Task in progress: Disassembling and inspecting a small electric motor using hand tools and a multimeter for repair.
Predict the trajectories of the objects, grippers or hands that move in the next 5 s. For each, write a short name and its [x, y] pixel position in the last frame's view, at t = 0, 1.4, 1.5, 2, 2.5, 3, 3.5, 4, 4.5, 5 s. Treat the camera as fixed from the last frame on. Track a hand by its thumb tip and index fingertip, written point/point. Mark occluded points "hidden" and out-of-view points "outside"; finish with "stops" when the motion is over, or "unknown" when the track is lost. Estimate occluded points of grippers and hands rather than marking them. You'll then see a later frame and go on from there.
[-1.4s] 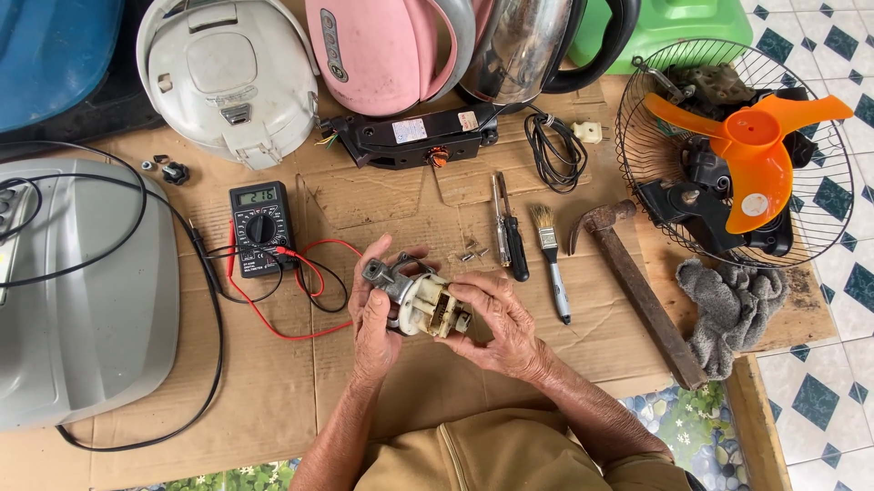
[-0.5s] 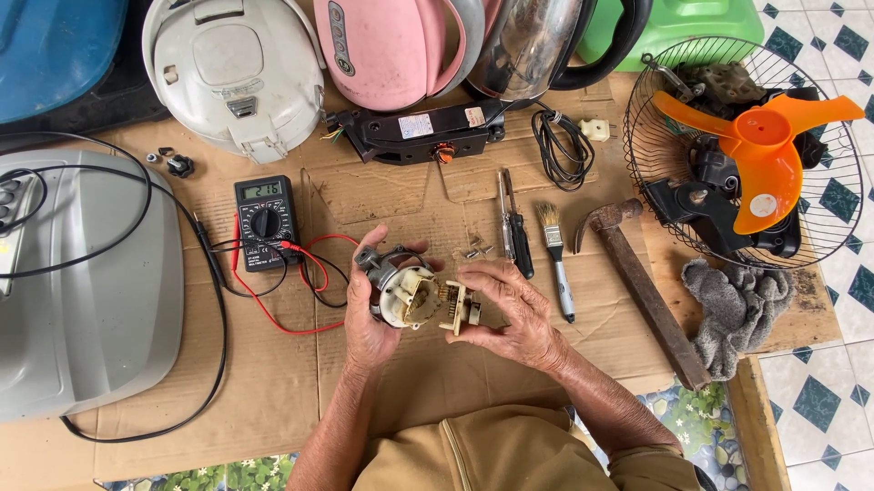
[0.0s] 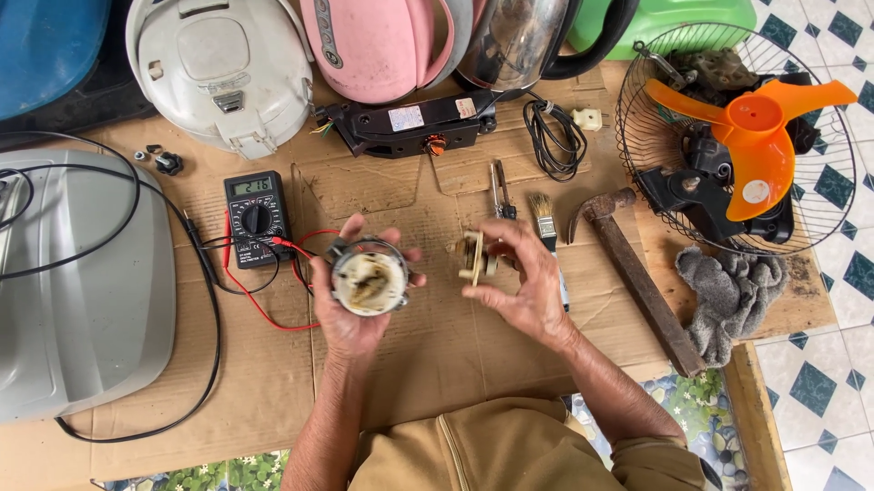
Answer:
small electric motor with white gearbox housing: [369, 278] [293, 285] [293, 285] [295, 285] [301, 286] [413, 280] [423, 270] [433, 278] [428, 274] [415, 266]
cream plastic gearbox cover with gear: [477, 259] [378, 211] [372, 205] [377, 207] stops
grey knit work gloves: [728, 296] [728, 296] [728, 296] [728, 296] [728, 296] [728, 296] [728, 296] [728, 296] [728, 296] [740, 273]
left hand: [309, 259]/[355, 216] [234, 278]/[277, 223] [232, 278]/[276, 222] [234, 278]/[277, 222] [239, 278]/[286, 221] [360, 248]/[429, 221] [375, 234]/[445, 218] [389, 237]/[461, 229] [384, 234]/[457, 224] [372, 227]/[440, 216]
right hand: [459, 288]/[480, 221] [373, 242]/[375, 187] [366, 236]/[369, 182] [373, 237]/[378, 186] [415, 248]/[410, 180] [527, 225]/[536, 183] [555, 273]/[590, 232] [555, 198]/[596, 184] [622, 217]/[633, 210] [728, 273]/[730, 264]

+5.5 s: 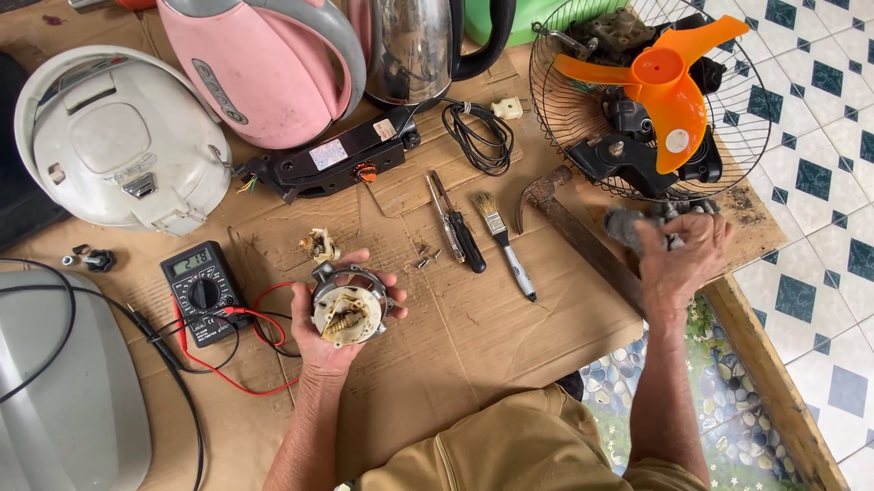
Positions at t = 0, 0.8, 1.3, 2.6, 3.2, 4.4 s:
black-handled screwdriver: [463, 233] [455, 220] [471, 225] [509, 255] [514, 264] [501, 267]
clear-handled tester screwdriver: [447, 222] [443, 207] [466, 208] [507, 250] [526, 270] [529, 282]
grey knit work gloves: [658, 225] [647, 245] stops
right hand: [642, 221]/[667, 233] [449, 246]/[468, 212] [464, 243]/[466, 203] [524, 263]/[500, 244] [501, 269]/[489, 258] [482, 280]/[493, 258]

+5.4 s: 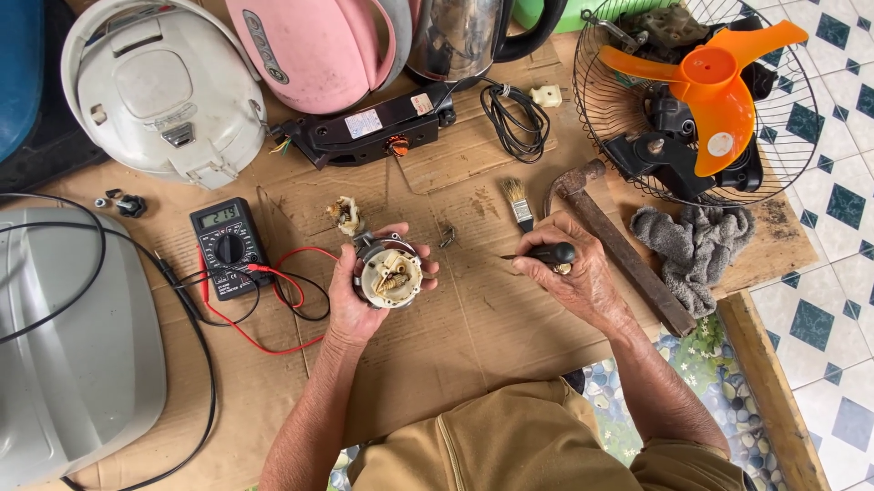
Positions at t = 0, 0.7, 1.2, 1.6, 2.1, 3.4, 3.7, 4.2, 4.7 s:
black-handled screwdriver: [545, 254] [563, 267] [478, 324] [488, 311] [537, 296] [538, 280] [569, 285] [487, 347] [464, 354]
clear-handled tester screwdriver: [553, 266] [510, 281] [510, 305] [510, 320] [556, 316] [547, 296] [542, 289] [440, 314] [454, 299]
right hand: [514, 264]/[518, 253] [539, 280]/[538, 251] [502, 300]/[480, 286] [489, 309]/[485, 293] [512, 296]/[514, 286] [511, 287]/[515, 278] [541, 297]/[537, 275] [458, 359]/[453, 329] [432, 368]/[432, 339]

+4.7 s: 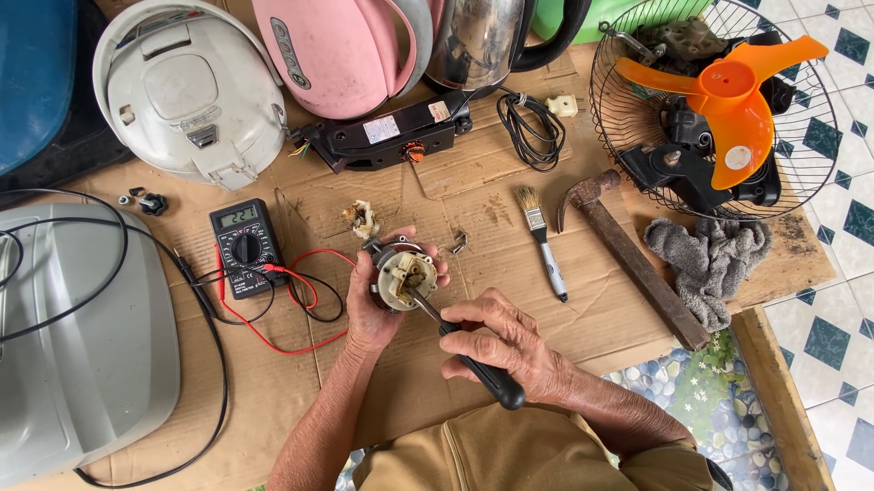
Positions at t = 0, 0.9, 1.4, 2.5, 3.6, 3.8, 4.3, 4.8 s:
small electric motor with white gearbox housing: [404, 276] [397, 276] [397, 275] [389, 277] [273, 272] [271, 269] [276, 269] [296, 267]
cream plastic gearbox cover with gear: [361, 218] [361, 218] [361, 218] [361, 218] [361, 218] [361, 218] [353, 218] [373, 204]
black-handled screwdriver: [475, 360] [524, 271] [480, 266] [473, 287] [427, 280] [410, 286] [417, 302] [417, 302]
clear-handled tester screwdriver: [468, 304] [489, 280] [479, 270] [488, 275] [456, 191] [457, 189] [487, 208] [487, 208]
left hand: [362, 253]/[411, 229] [348, 255]/[403, 229] [345, 255]/[396, 224] [334, 254]/[397, 226] [209, 268]/[272, 214] [205, 266]/[267, 211] [210, 266]/[271, 211] [227, 264]/[288, 213]
right hand: [443, 372]/[444, 344] [519, 265]/[505, 257] [504, 241]/[488, 243] [487, 265]/[483, 245] [476, 226]/[461, 228] [471, 223]/[449, 220] [366, 240]/[367, 206] [376, 224]/[376, 203]

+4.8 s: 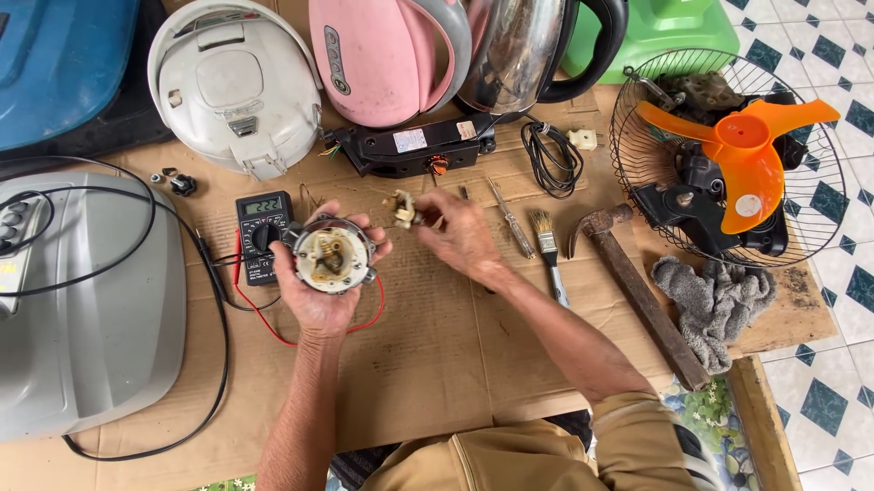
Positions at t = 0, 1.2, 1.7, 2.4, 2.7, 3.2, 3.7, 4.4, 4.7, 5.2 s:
small electric motor with white gearbox housing: [332, 256] [404, 221] [409, 223] [418, 230] [417, 232] [417, 236] [416, 237] [412, 249] [348, 244] [401, 253]
cream plastic gearbox cover with gear: [404, 209] [433, 202] [439, 207] [443, 214] [445, 217] [441, 221] [436, 228] [426, 234] [346, 224] [394, 231]
left hand: [269, 246]/[331, 204] [348, 211]/[381, 174] [357, 217]/[386, 179] [366, 218]/[399, 180] [364, 226]/[397, 185] [365, 229]/[391, 187] [359, 231]/[392, 187] [357, 228]/[408, 214] [280, 221]/[355, 197] [354, 217]/[424, 217]
right hand: [407, 226]/[411, 206] [450, 211]/[439, 194] [450, 211]/[450, 195] [461, 219]/[456, 210] [466, 222]/[460, 219] [458, 231]/[459, 225] [459, 236]/[462, 235] [435, 244]/[415, 208] [478, 215]/[465, 191] [455, 267]/[460, 204]

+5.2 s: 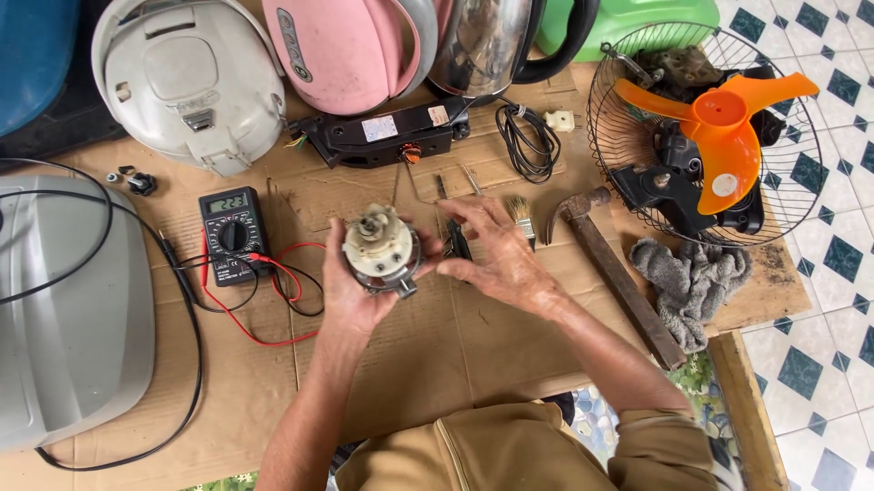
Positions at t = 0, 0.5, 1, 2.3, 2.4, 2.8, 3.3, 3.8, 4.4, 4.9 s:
small electric motor with white gearbox housing: [380, 251] [395, 261] [398, 256] [419, 250] [420, 246] [419, 246] [419, 246] [417, 249] stops
cream plastic gearbox cover with gear: [373, 228] [381, 252] [405, 256] [422, 250] [425, 240] [423, 233] stops
rusty claw hammer: [615, 270] [615, 270] [615, 270] [615, 270] [615, 270] [615, 270] [612, 257] [570, 293] [480, 285] [495, 283]
left hand: [329, 215]/[403, 212] [355, 225]/[422, 222] [342, 239]/[392, 212] [376, 228]/[387, 217] [381, 228]/[390, 215] [373, 237]/[378, 211] [427, 263]/[390, 215] [438, 271]/[392, 225] stops
right hand: [435, 266]/[438, 200] [449, 286]/[459, 219] [422, 293]/[433, 262] [442, 271]/[443, 265] [442, 269]/[444, 263] [509, 260]/[507, 249] [601, 266]/[621, 238] [561, 291]/[549, 266] [463, 293]/[463, 249] [485, 292]/[483, 245]

